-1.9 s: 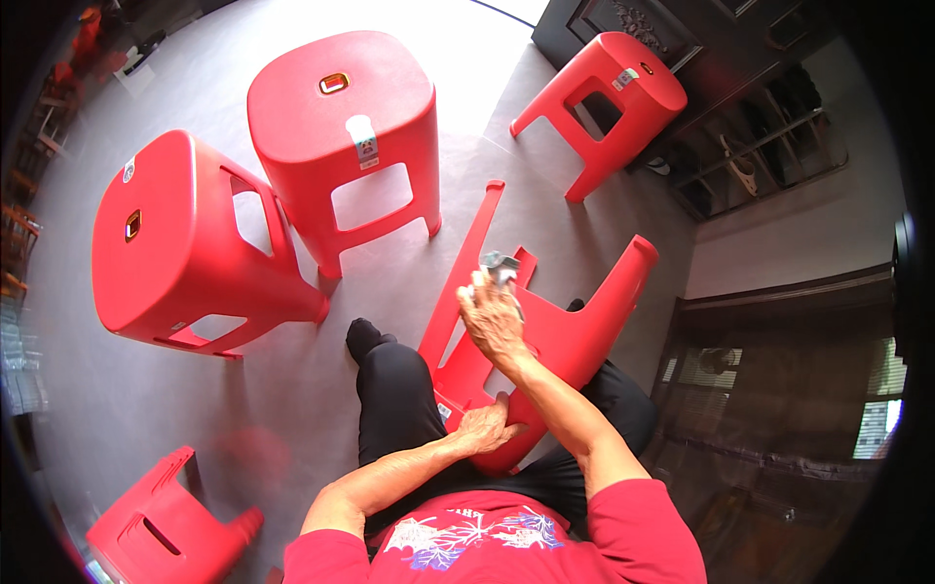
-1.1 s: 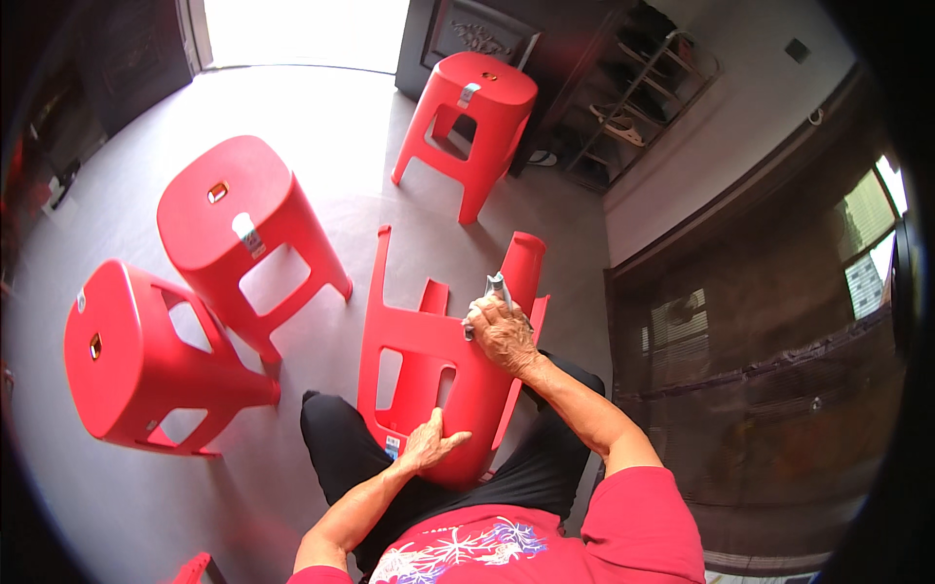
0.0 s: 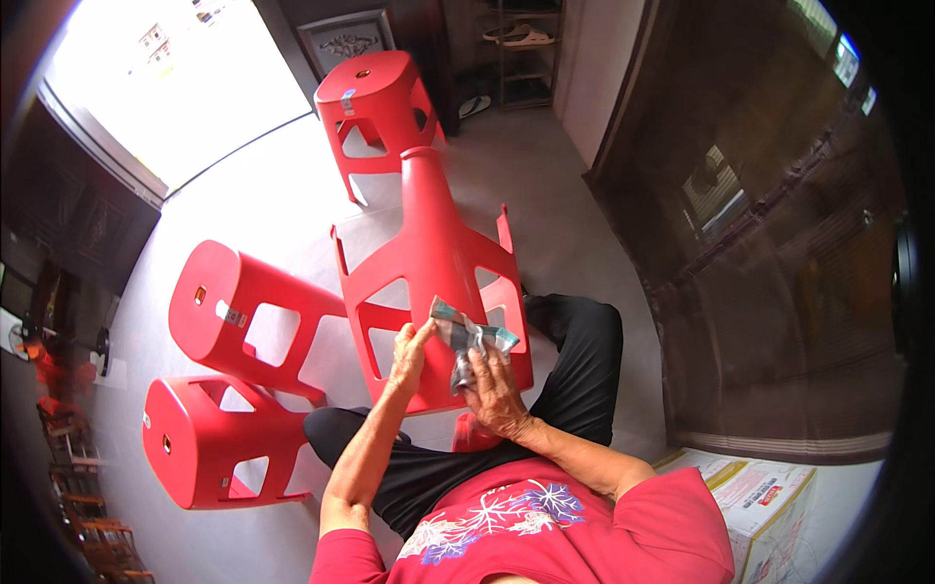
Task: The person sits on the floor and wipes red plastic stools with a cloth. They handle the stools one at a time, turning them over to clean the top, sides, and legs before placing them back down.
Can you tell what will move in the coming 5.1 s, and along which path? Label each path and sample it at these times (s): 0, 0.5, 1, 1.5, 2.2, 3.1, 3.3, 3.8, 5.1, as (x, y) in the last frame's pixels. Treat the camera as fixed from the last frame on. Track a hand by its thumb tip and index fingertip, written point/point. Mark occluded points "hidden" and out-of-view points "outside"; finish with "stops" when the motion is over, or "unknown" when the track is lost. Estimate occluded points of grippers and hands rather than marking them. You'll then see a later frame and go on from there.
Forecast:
red plastic stool: (434, 299) (446, 303) (455, 288) (471, 250) (507, 192) (494, 187) stops
red plastic stool: (245, 318) (245, 318) (245, 318) (245, 318) (245, 318) (275, 297) (303, 304) (369, 332) (381, 325)
grey and teal cloth: (470, 339) (557, 351) (560, 281) (571, 243) hidden (665, 255) (594, 241) (402, 295) (295, 311)
left hand: (432, 321)/(428, 333) (394, 269)/(402, 273) (379, 285)/(362, 257) (411, 252)/(375, 235) (322, 375)/(324, 380) (265, 320)/(287, 314) (302, 337)/(320, 330) (395, 393)/(418, 384) (319, 356)/(296, 361)
right hand: (467, 387)/(475, 350) (543, 339)/(521, 341) (560, 285)/(546, 283) (574, 207)/(559, 218) (592, 167)/(589, 171) (666, 242)/(669, 238) (599, 229)/(595, 225) (405, 347)/(391, 319) (303, 349)/(286, 332)

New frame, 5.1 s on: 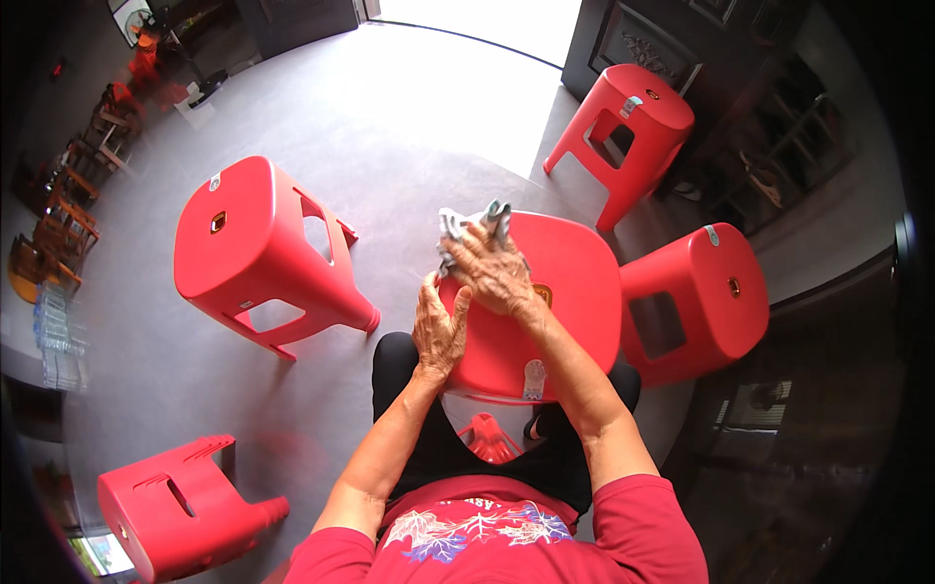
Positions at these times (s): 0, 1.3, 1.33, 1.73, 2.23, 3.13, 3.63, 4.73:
red plastic stool: (532, 310) (521, 311) (519, 313) (519, 318) (520, 315) (522, 310) (524, 310) (513, 303)
grey and teal cloth: (473, 231) (448, 279) (446, 284) (456, 229) (545, 199) (605, 358) (586, 230) (604, 308)
left hand: (469, 292)/(432, 271) (515, 313)/(482, 278) (519, 318)/(489, 283) (536, 337)/(514, 288) (536, 328)/(519, 283) (512, 333)/(509, 284) (516, 347)/(506, 287) (499, 339)/(507, 293)
right hand: (452, 268)/(447, 238) (446, 300)/(441, 286) (447, 306)/(441, 292) (448, 255)/(451, 247) (544, 202)/(538, 201) (568, 377)/(599, 350) (550, 255)/(551, 224) (560, 324)/(580, 299)

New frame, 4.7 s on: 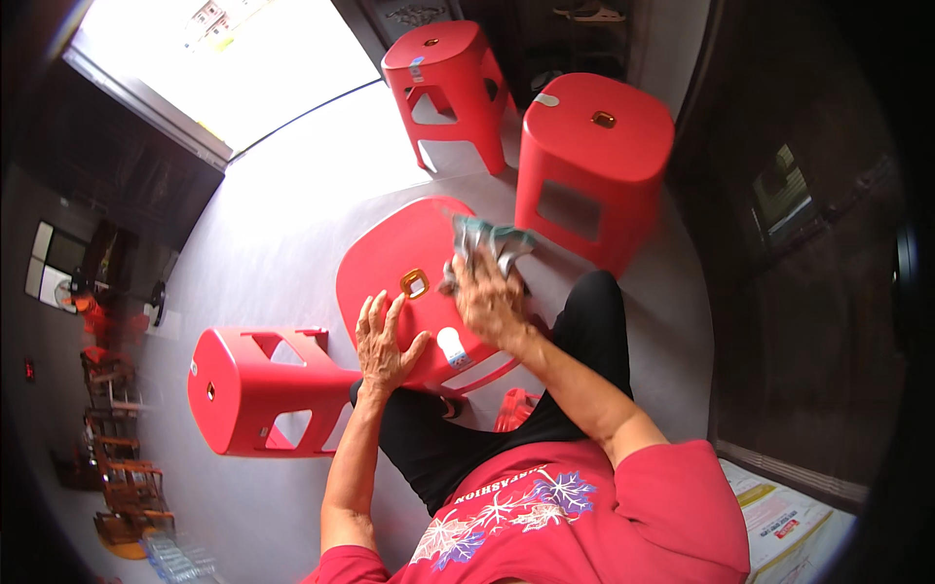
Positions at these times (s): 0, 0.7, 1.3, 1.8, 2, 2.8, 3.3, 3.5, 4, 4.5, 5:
red plastic stool: (424, 299) (434, 296) (432, 304) (432, 305) (433, 301) (442, 289) (445, 295) (447, 294) (449, 293) (447, 292) (435, 291)
grey and teal cloth: (488, 245) (434, 203) (461, 246) (479, 255) (467, 238) (511, 280) (507, 274) (497, 255) (533, 327) (548, 346) (540, 312)
left hand: (426, 335)/(400, 298) (433, 352)/(412, 302) (439, 375)/(413, 336) (441, 374)/(416, 337) (440, 367)/(415, 332) (426, 350)/(407, 303) (421, 343)/(403, 297) unknown
right hand: (461, 288)/(461, 256) (423, 223)/(422, 208) (467, 251)/(462, 254) (479, 263)/(477, 267) (463, 247)/(455, 248) (504, 285)/(500, 288) (503, 293)/(492, 279) (487, 282)/(488, 255) (516, 329)/(518, 327) (543, 341)/(532, 346) (520, 322)/(524, 314)

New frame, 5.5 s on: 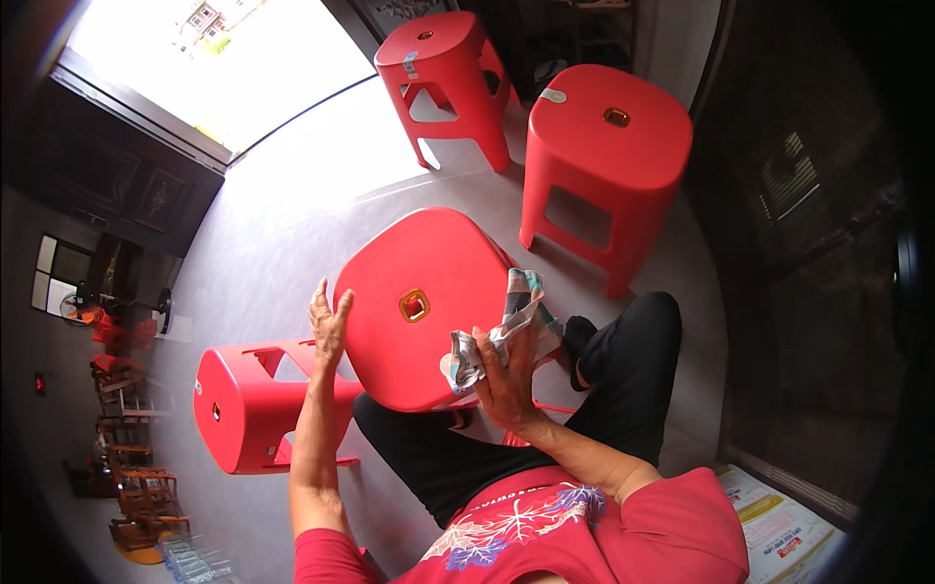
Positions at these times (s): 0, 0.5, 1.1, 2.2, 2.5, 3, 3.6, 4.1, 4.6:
red plastic stool: (432, 310) (425, 295) (422, 311) (428, 299) (427, 300) (426, 302) (430, 304) (416, 309) (401, 352)
grey and teal cloth: (504, 328) (485, 238) (484, 349) (512, 318) (514, 310) (480, 244) (509, 337) (517, 321) (458, 284)
left hand: (361, 299)/(337, 280) (341, 324)/(342, 319) (370, 371)/(323, 378) (464, 378)/(442, 313) unknown
right hand: (478, 363)/(478, 331) (466, 273)/(472, 238) (457, 375)/(476, 332) (501, 334)/(502, 323) (496, 315)/(496, 317) (469, 253)/(462, 241) (491, 362)/(492, 329) (488, 330)/(496, 304) (446, 308)/(439, 291)

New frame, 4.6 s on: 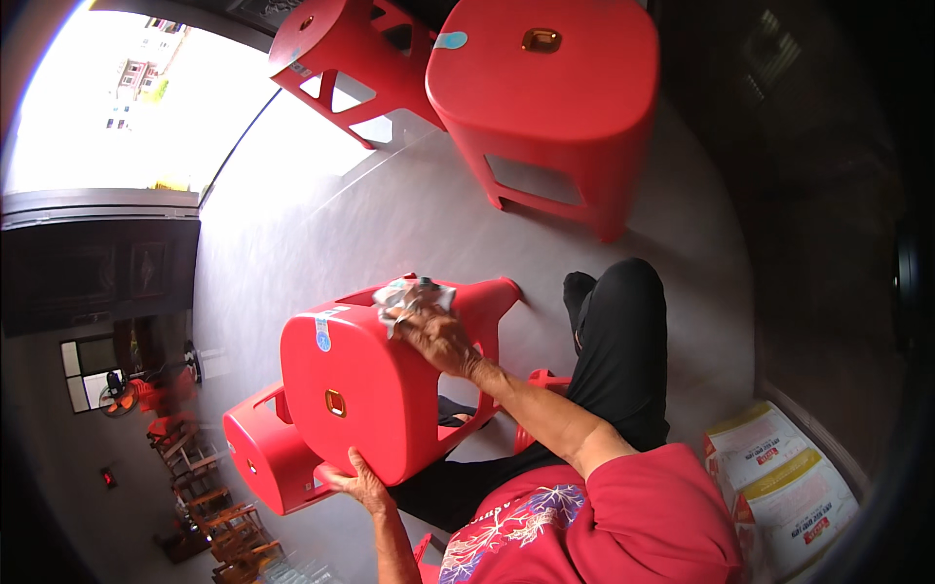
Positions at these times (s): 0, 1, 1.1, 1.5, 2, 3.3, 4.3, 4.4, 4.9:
red plastic stool: (383, 377) (376, 369) (380, 357) (368, 391) (370, 397) (342, 350) (323, 362) (321, 364) (322, 389)
grey and teal cloth: (409, 301) (525, 295) (522, 287) (433, 312) (493, 303) (454, 328) (332, 224) (323, 254) (398, 431)
left hand: (350, 451)/(334, 444) (424, 439)/(372, 402) (423, 434)/(370, 395) (419, 421)/(369, 386) (428, 428)/(371, 388) (372, 309)/(329, 297) (355, 357)/(326, 354) (348, 357)/(325, 354) (330, 417)/(340, 404)
right hand: (403, 334)/(392, 314) (497, 291)/(505, 293) (491, 288)/(497, 293) (409, 340)/(413, 316) (471, 316)/(476, 301) (422, 352)/(434, 328) (329, 277)/(315, 248) (348, 305)/(325, 285) (379, 455)/(361, 435)

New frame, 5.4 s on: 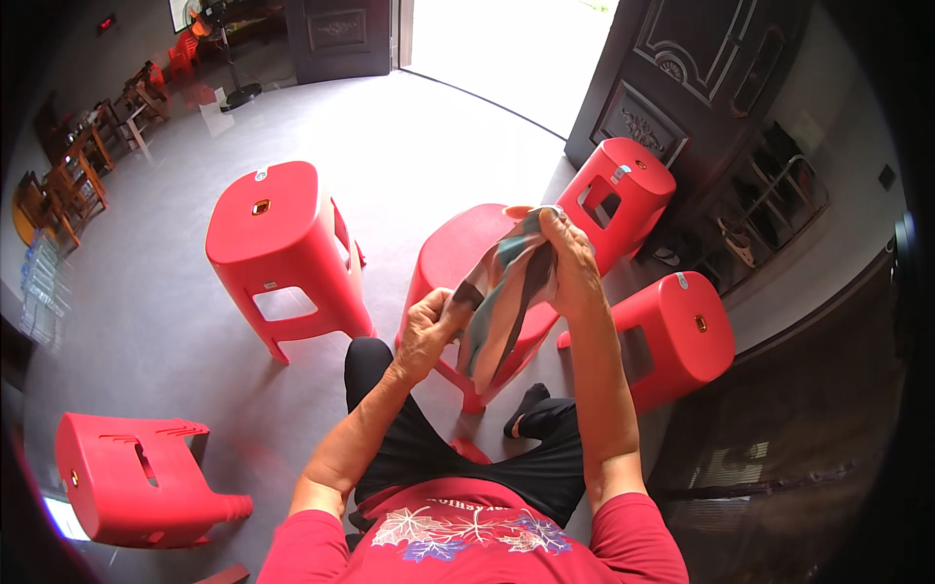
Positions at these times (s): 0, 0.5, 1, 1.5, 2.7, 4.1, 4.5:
red plastic stool: (470, 292) (470, 292) (470, 292) (498, 277) (481, 284) stops
grey and teal cloth: (504, 292) (451, 250) (407, 231) (463, 255) (408, 332) (436, 379) (428, 371)
left hand: (464, 303)/(467, 301) (408, 221)/(423, 223) (419, 257)/(436, 250) (510, 284)/(490, 254) (407, 324)/(419, 323) (449, 360)/(458, 377) (447, 361)/(453, 371)
right hand: (548, 213)/(515, 219) (485, 258)/(480, 230) (510, 283)/(517, 253) (520, 292)/(533, 266) (536, 301)/(540, 276) (524, 295)/(529, 270) (522, 294)/(528, 269)

